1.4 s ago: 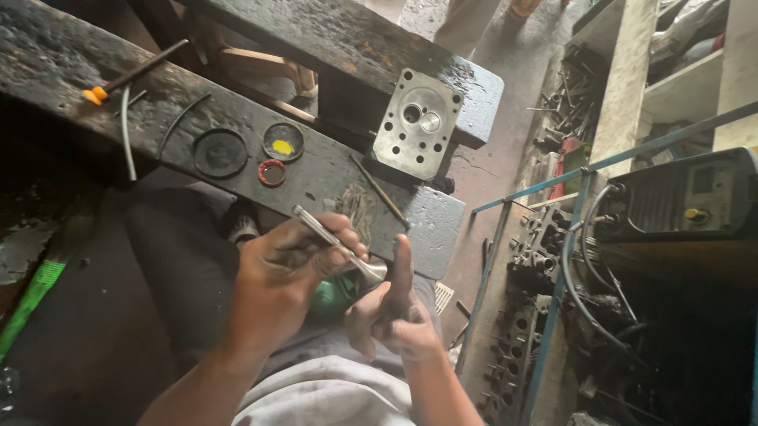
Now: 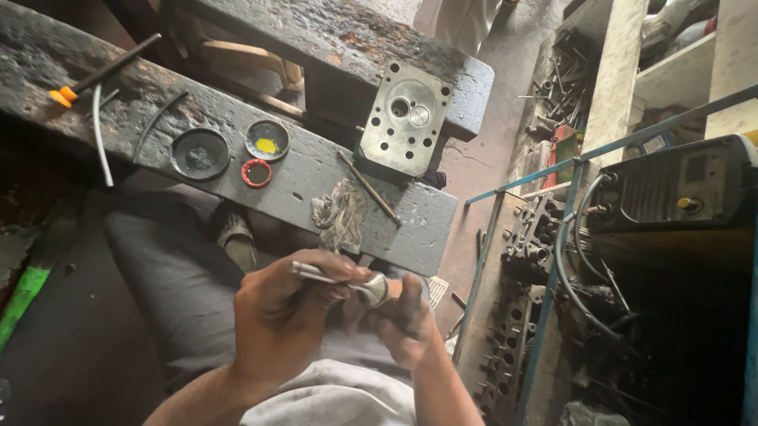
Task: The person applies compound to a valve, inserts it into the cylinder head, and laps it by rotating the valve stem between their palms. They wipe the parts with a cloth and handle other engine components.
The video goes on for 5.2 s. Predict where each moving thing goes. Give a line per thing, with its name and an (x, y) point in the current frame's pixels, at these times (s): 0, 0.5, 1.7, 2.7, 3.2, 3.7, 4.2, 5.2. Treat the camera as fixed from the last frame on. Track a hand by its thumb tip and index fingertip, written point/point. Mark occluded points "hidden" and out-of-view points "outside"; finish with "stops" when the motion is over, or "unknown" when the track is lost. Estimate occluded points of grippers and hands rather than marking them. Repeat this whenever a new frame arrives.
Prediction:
steel engine valve: (341, 282) (340, 281) (332, 269) (338, 267) (333, 268) (337, 262) (323, 258) (28, 230)
left hand: (339, 280)/(346, 272) (338, 278)/(346, 272) (338, 275)/(337, 262) (347, 270)/(336, 260) (349, 264)/(334, 260) (351, 258)/(334, 263) (336, 252)/(318, 257) (31, 212)/(30, 227)
right hand: (377, 324)/(407, 278) (374, 313)/(386, 265) (380, 277)/(357, 253) (367, 293)/(378, 270) (363, 297)/(382, 277) (363, 297)/(374, 261) (363, 288)/(355, 265) (285, 204)/(253, 162)

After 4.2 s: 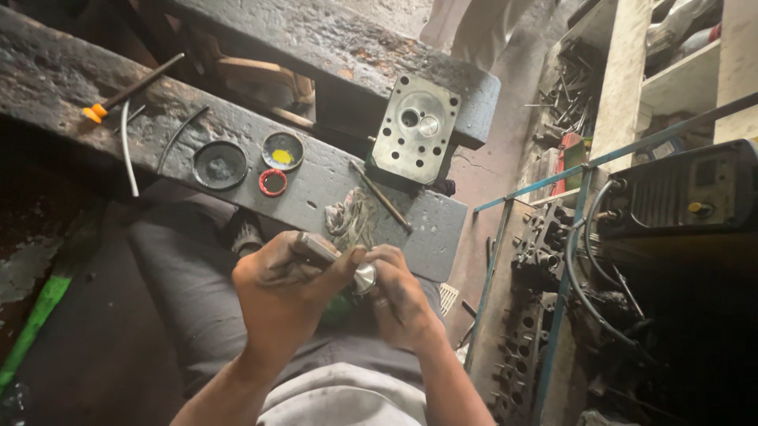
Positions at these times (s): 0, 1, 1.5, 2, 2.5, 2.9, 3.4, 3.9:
steel engine valve: (339, 259) (61, 235) (64, 233) (93, 226) (278, 230) (313, 239) (318, 240) (307, 238)
left hand: (352, 252)/(335, 257) (64, 217)/(63, 232) (72, 216)/(65, 229) (107, 212)/(93, 217) (281, 235)/(276, 212) (316, 243)/(318, 224) (328, 241)/(320, 227) (308, 237)/(311, 226)
right hand: (376, 289)/(370, 265) (297, 209)/(266, 169) (297, 211)/(267, 172) (303, 217)/(264, 163) (358, 303)/(340, 227) (382, 317)/(365, 242) (391, 315)/(366, 240) (375, 307)/(360, 244)

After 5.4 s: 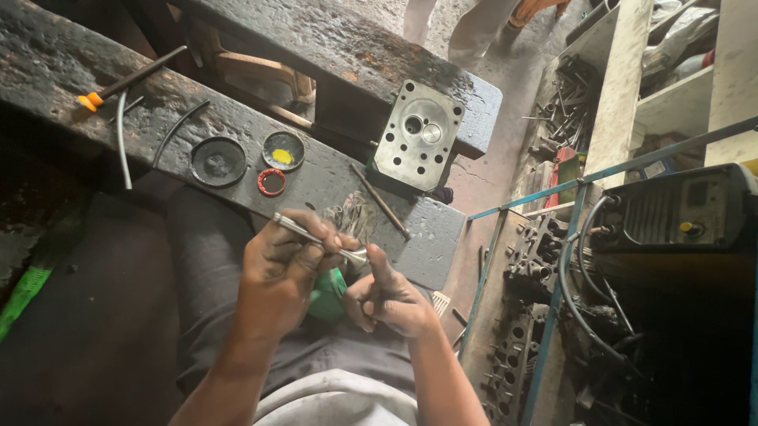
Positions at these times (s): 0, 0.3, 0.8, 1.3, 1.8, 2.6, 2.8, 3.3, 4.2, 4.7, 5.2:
steel engine valve: (322, 241) (323, 244) (324, 248) (332, 250) (296, 256) (374, 208) (374, 210) (320, 179) (289, 177) (321, 171) (441, 128)
left hand: (324, 244)/(324, 233) (326, 244)/(327, 232) (324, 245)/(325, 235) (327, 246)/(328, 235) (296, 245)/(274, 240) (301, 251)/(300, 246) (323, 278)/(318, 274) (325, 278)/(314, 275) (326, 278)/(315, 277) (325, 273)/(313, 275) (327, 272)/(319, 267)
right hand: (374, 309)/(374, 247) (376, 301)/(371, 242) (366, 298)/(377, 251) (362, 295)/(377, 259) (344, 266)/(372, 202) (366, 203)/(418, 168) (370, 201)/(426, 167) (313, 179)/(350, 153) (288, 180)/(285, 156) (313, 171)/(324, 152) (435, 130)/(480, 109)

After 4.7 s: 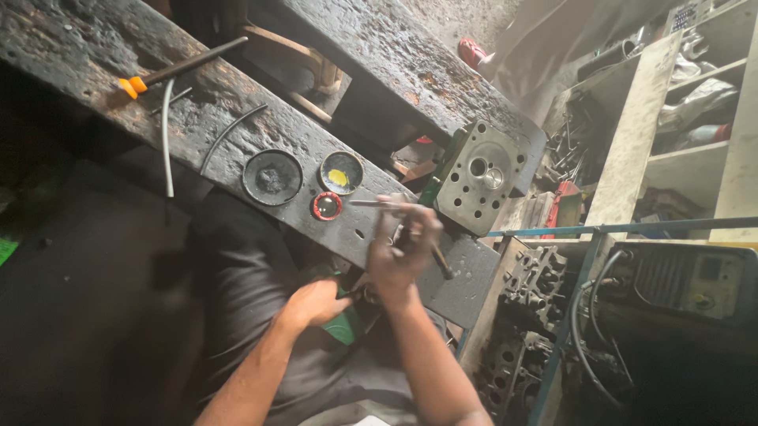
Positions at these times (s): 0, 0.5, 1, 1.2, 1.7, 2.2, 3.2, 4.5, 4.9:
steel engine valve: (381, 205) (504, 177) (497, 170) (489, 161) (475, 174) stops
dirty grey rag: (370, 282) (370, 282) (370, 282) (370, 282) (370, 282) (370, 282) (412, 303) (381, 330) (405, 334)
left hand: (353, 299)/(335, 295) (356, 299)/(344, 289) (356, 299)/(346, 288) (356, 299)/(346, 289) (354, 298)/(345, 289) (360, 297)/(350, 290) (416, 333)/(413, 289) (391, 321)/(374, 284) (416, 359)/(408, 325)
right hand: (386, 215)/(416, 208) (510, 187)/(569, 183) (495, 181)/(547, 169) (482, 191)/(527, 167) (488, 206)/(535, 164) (474, 238)/(490, 199) (407, 313)/(402, 304) (398, 340)/(398, 324) (391, 364)/(382, 357)

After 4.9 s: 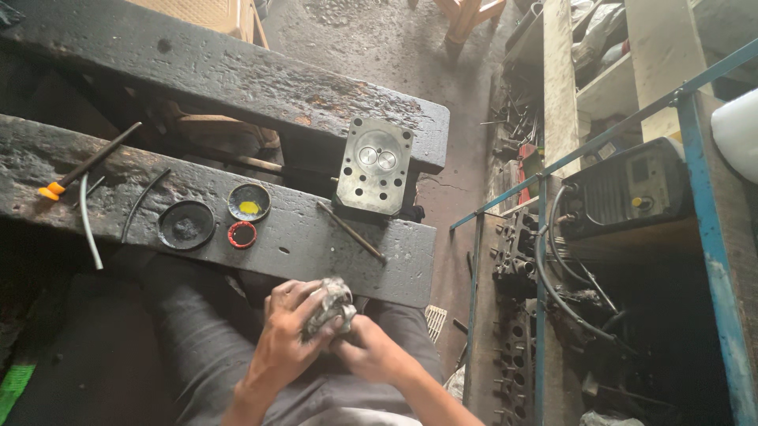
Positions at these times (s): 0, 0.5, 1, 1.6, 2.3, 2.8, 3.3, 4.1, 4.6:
dirty grey rag: (329, 306) (329, 330) (324, 319) (330, 315) (324, 317) (342, 300) (332, 306) (322, 311) (326, 300)
left hand: (336, 322)/(324, 296) (330, 302)/(324, 331) (302, 291)/(313, 318) (337, 325)/(324, 301) (324, 306)/(301, 319) (322, 310)/(305, 283) (322, 311)/(323, 294) (306, 304)/(294, 305) (304, 275)/(306, 260)
right hand: (332, 339)/(322, 336) (339, 357)/(329, 346) (323, 344)/(323, 323) (330, 349)/(317, 335) (324, 345)/(325, 327) (348, 327)/(364, 331) (337, 333)/(338, 332) (336, 337)/(331, 325) (376, 297)/(371, 283)

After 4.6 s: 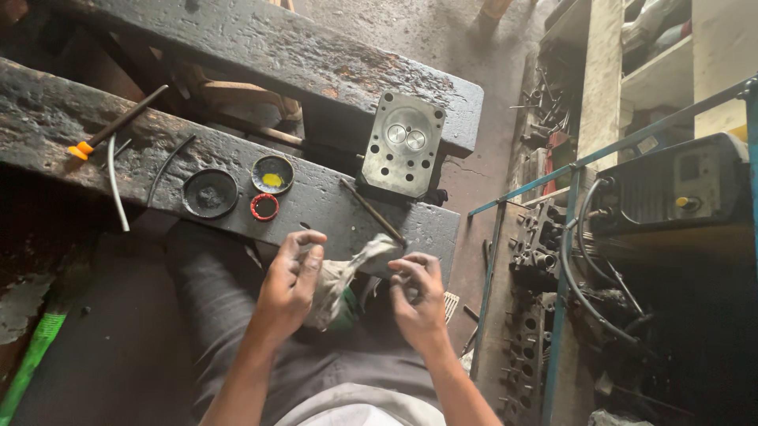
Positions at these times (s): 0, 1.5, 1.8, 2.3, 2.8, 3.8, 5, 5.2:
dirty grey rag: (341, 279) (406, 138) (402, 139) (412, 145) (447, 230) (392, 284) (381, 237) (378, 245)
thin dark lapping stick: (373, 212) (373, 212) (373, 212) (373, 212) (367, 203) (341, 250) (418, 111) (416, 115)
left hand: (323, 253)/(326, 238) (339, 224)/(331, 210) (341, 227)/(333, 214) (348, 233)/(341, 219) (382, 247)/(397, 219) (364, 270)/(387, 253) (395, 264)/(390, 228) (384, 258)/(384, 243)
right hand: (392, 281)/(388, 267) (405, 172)/(399, 146) (403, 168)/(395, 151) (403, 172)/(394, 150) (452, 231)/(447, 206) (400, 271)/(389, 265) (436, 75)/(427, 111) (433, 72)/(430, 108)

